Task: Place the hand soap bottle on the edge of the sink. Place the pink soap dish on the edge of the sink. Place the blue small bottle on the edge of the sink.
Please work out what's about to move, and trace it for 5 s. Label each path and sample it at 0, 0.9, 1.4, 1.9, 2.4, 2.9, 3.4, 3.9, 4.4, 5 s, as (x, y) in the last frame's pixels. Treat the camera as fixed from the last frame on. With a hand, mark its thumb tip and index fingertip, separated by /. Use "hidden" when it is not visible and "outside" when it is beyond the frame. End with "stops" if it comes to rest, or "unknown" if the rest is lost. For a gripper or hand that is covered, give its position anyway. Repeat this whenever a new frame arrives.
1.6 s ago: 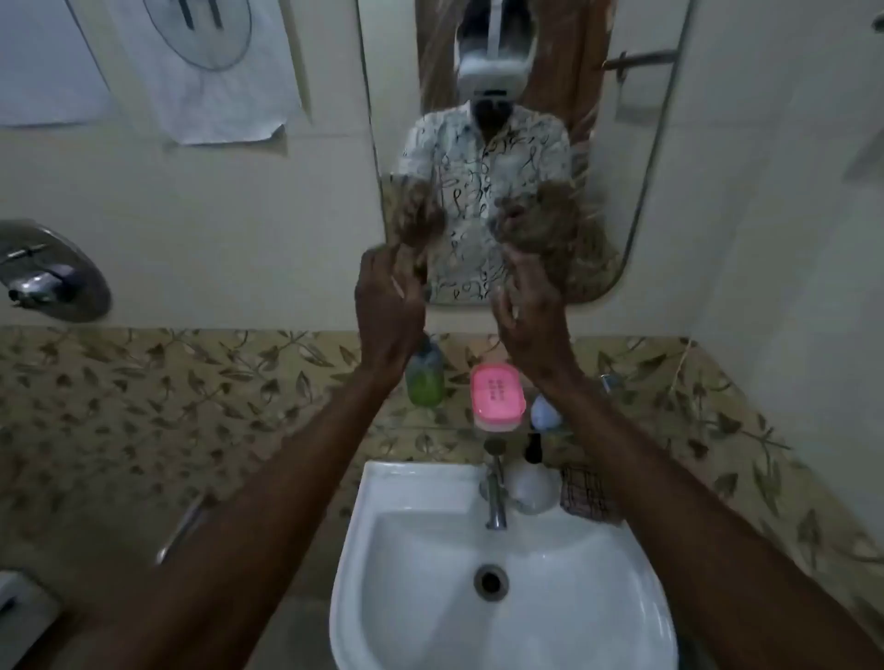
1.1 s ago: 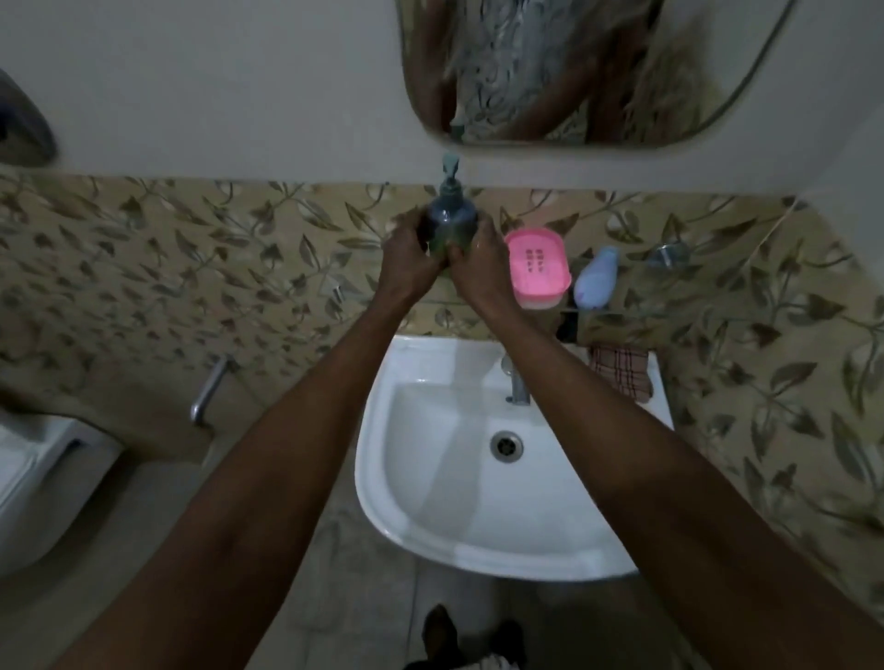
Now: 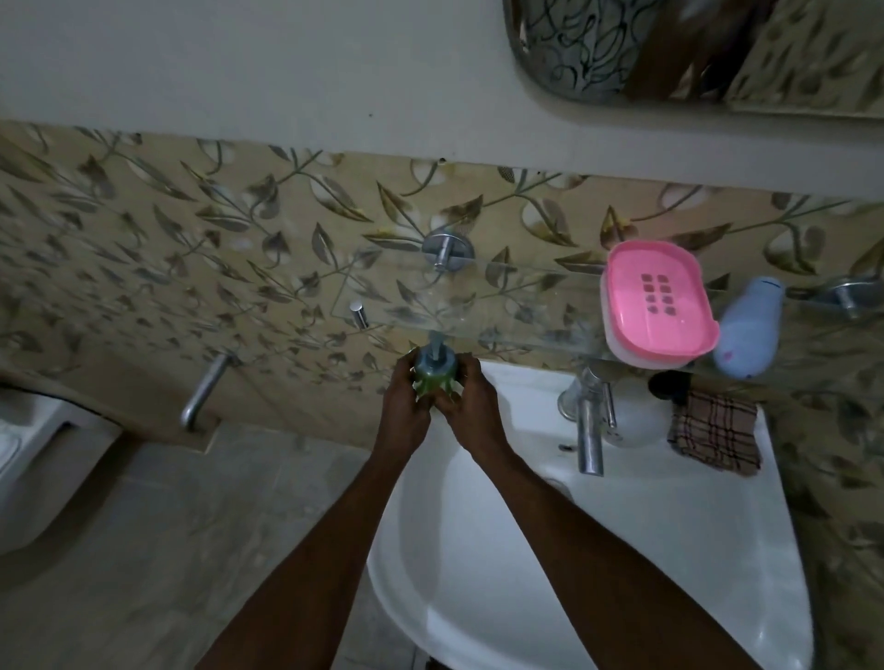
pink soap dish: (658, 304) (658, 304) (651, 302) (574, 438) (498, 398) (494, 390) stops
small blue bottle: (749, 329) (749, 329) (749, 329) (749, 329) (749, 329) (749, 329) (749, 329) (749, 329) (749, 345) (604, 424)
left hand: (422, 397)/(417, 357) (460, 420)/(458, 397) (573, 360)/(620, 321) (496, 408)/(498, 373) (465, 426)/(463, 396) (475, 411)/(480, 381) (477, 435)/(482, 414) (501, 453)/(517, 399) (543, 430)/(536, 386) (567, 413)/(563, 388)
right hand: (432, 397)/(449, 365) (513, 408)/(513, 377) (669, 372)/(673, 326) (597, 492)/(651, 439) (543, 405)/(542, 392) (526, 389)/(533, 386) (545, 400)/(548, 380) (773, 383)/(823, 328) (757, 383)/(753, 348) (626, 448)/(634, 414)

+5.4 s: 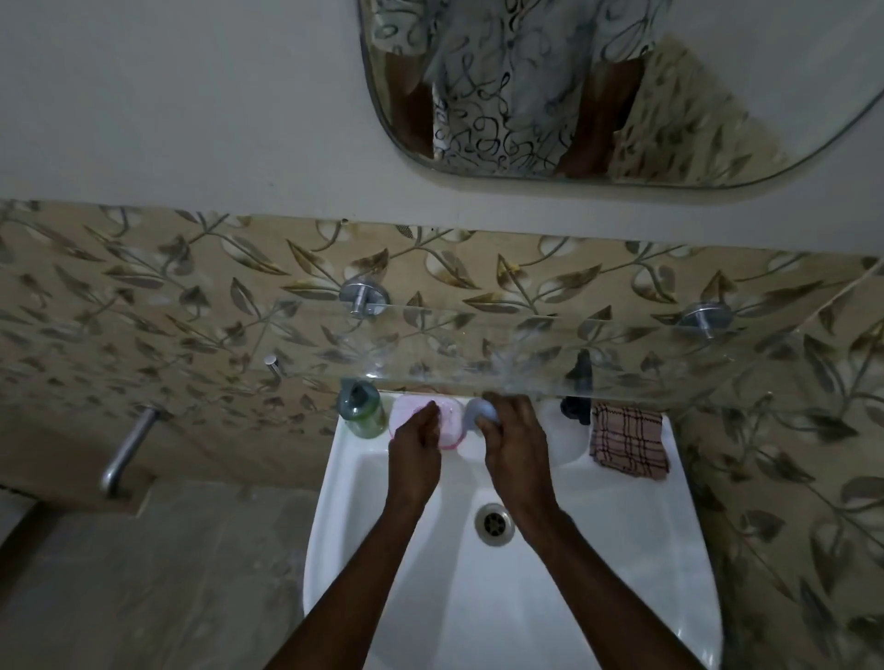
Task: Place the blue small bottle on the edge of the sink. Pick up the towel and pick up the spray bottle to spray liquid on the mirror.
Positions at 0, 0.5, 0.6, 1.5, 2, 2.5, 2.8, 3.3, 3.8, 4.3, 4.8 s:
pink plaid towel: (628, 439) (628, 439) (628, 439) (628, 439) (634, 436) (639, 432) (638, 457) (567, 473) (538, 462) (499, 448) (460, 461)
white spray bottle with black nozzle: (564, 428) (564, 428) (564, 428) (564, 428) (564, 428) (564, 428) (564, 428) (564, 428) (569, 419) (705, 592) (822, 657)
left hand: (431, 429)/(441, 405) (417, 464)/(425, 429) (415, 464)/(426, 427) (431, 507)/(448, 471) unknown
right hand: (488, 420)/(484, 399) (475, 462)/(473, 444) (478, 453)/(477, 439) (618, 476)/(636, 450) unknown

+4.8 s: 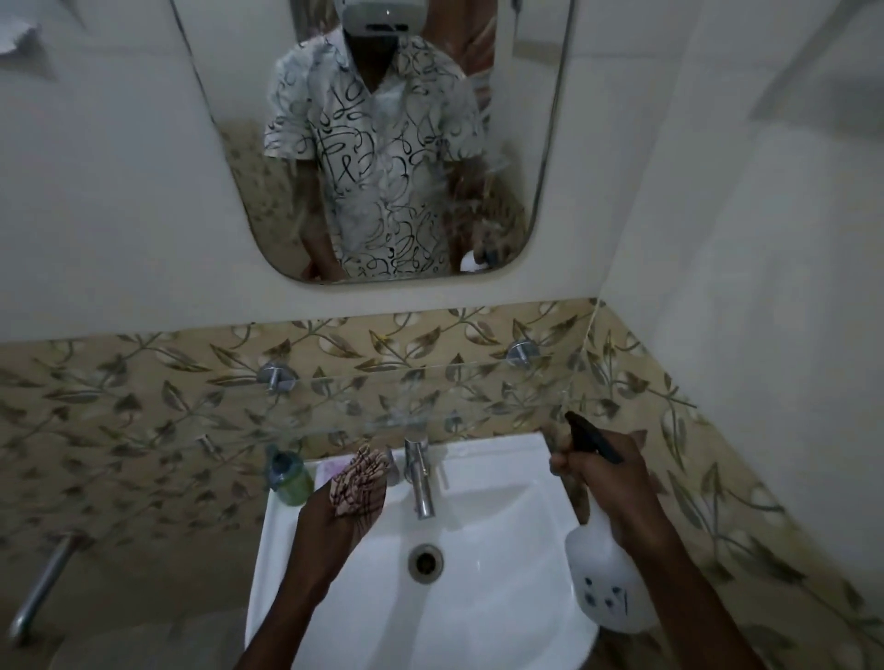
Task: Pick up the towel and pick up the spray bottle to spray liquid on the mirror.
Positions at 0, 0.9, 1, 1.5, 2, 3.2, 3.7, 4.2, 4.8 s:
pink plaid towel: (359, 483) (339, 498) (340, 500) (331, 494) (298, 423) (230, 214) (223, 196) (230, 182) (249, 253)
white spray bottle with black nozzle: (606, 553) (498, 537) (476, 535) (420, 525) (468, 467) (415, 296) (503, 165) (555, 11) (458, 324)
left hand: (365, 498)/(371, 468) (348, 511)/(351, 472) (348, 511)/(350, 474) (339, 507)/(340, 475) (292, 444)/(305, 421) (224, 237)/(231, 193) (215, 235)/(223, 174) (219, 225)/(230, 163) (246, 275)/(253, 230)
right hand: (569, 463)/(563, 457) (437, 466)/(438, 465) (411, 470)/(412, 469) (347, 454)/(355, 466) (414, 343)/(419, 358) (325, 117)/(338, 150) outside outside (415, 192)/(418, 213)

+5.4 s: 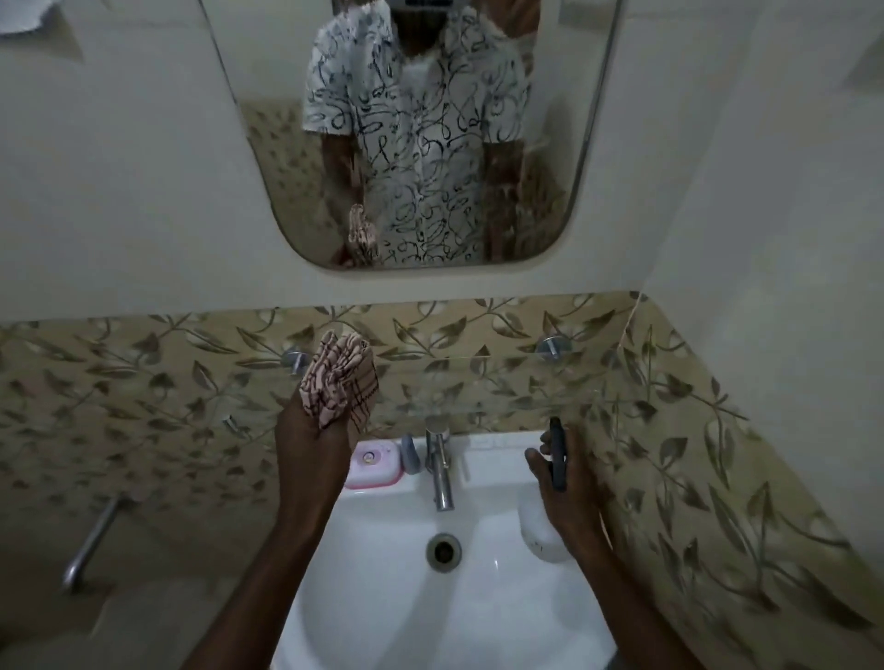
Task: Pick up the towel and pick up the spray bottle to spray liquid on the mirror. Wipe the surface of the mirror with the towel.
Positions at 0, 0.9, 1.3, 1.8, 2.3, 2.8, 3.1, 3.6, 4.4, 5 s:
pink plaid towel: (340, 383) (363, 360) (382, 372) (411, 352) outside outside outside outside outside outside
white spray bottle with black nozzle: (547, 514) (479, 447) stops
left hand: (338, 404)/(343, 355) (365, 377)/(365, 336) (378, 348)/(377, 337) (396, 326)/(401, 313) (272, 244)/(263, 234) (297, 243)/(293, 246) (301, 246)/(291, 246) (302, 245)/(295, 247) (303, 248)/(292, 248) (296, 243)/(296, 249)
right hand: (530, 452)/(542, 440) (458, 429)/(472, 407) (509, 465)/(519, 451) (443, 360)/(408, 371) outside outside outside outside outside outside

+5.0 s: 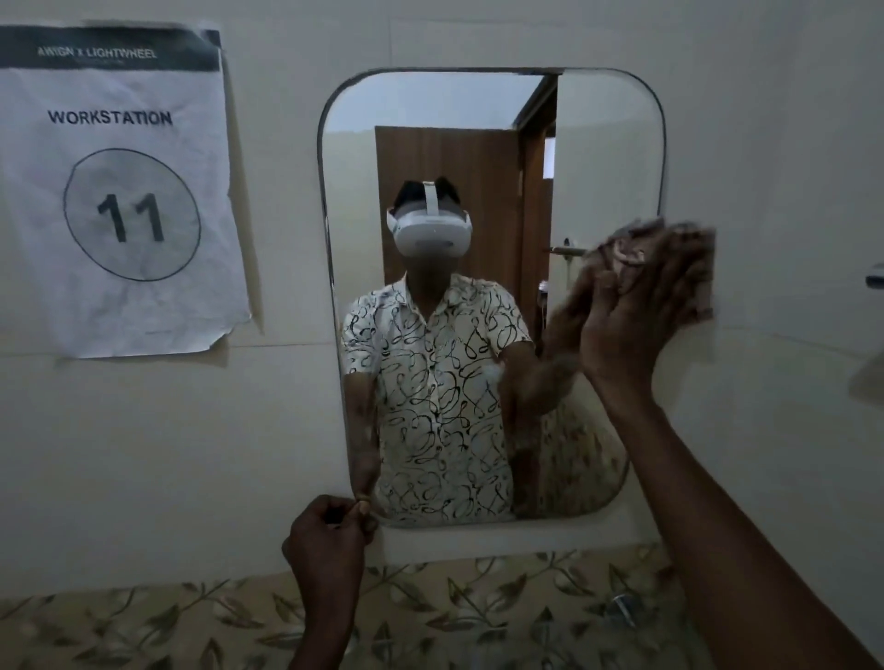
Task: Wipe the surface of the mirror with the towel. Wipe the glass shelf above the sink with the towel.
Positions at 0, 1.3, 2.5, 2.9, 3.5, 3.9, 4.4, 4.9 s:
pink plaid towel: (656, 273) (345, 411) (408, 487) (584, 476) (544, 555) (652, 668) (654, 640) outside
left hand: (364, 504)/(366, 513) (354, 514)/(358, 516) (358, 456)/(354, 453) (351, 459)/(351, 455) (352, 459)/(347, 456) (330, 526)/(334, 527) outside outside
right hand: (605, 270)/(664, 241) (314, 442)/(314, 391) (383, 541)/(376, 493) (549, 497)/(586, 460) (569, 542)/(545, 539) (672, 655)/(638, 629) (606, 647)/(643, 613) outside/(351, 646)

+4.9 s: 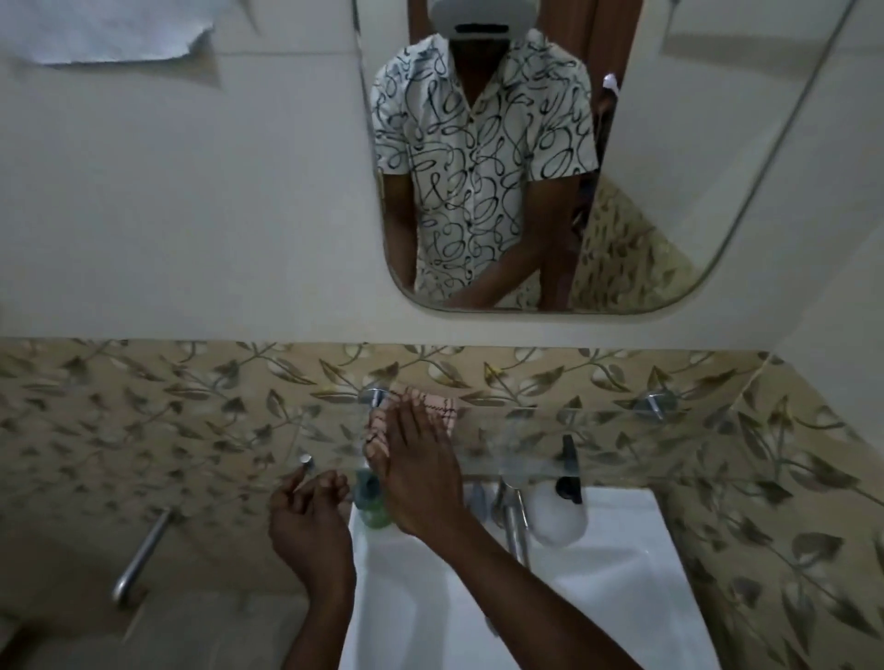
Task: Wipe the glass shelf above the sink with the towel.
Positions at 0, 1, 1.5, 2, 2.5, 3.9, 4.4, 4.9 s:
pink plaid towel: (412, 426) (571, 420) (702, 425) (458, 434) (305, 424) hidden (579, 455) (363, 449)
left hand: (327, 482)/(312, 463) (310, 460)/(310, 461) (316, 457)/(322, 458) (304, 472)/(312, 474) (306, 477)/(312, 473) unknown
right hand: (376, 443)/(394, 406) (558, 441)/(549, 405) (712, 426)/(701, 414) (442, 452)/(433, 422) (306, 439)/(278, 420) unknown

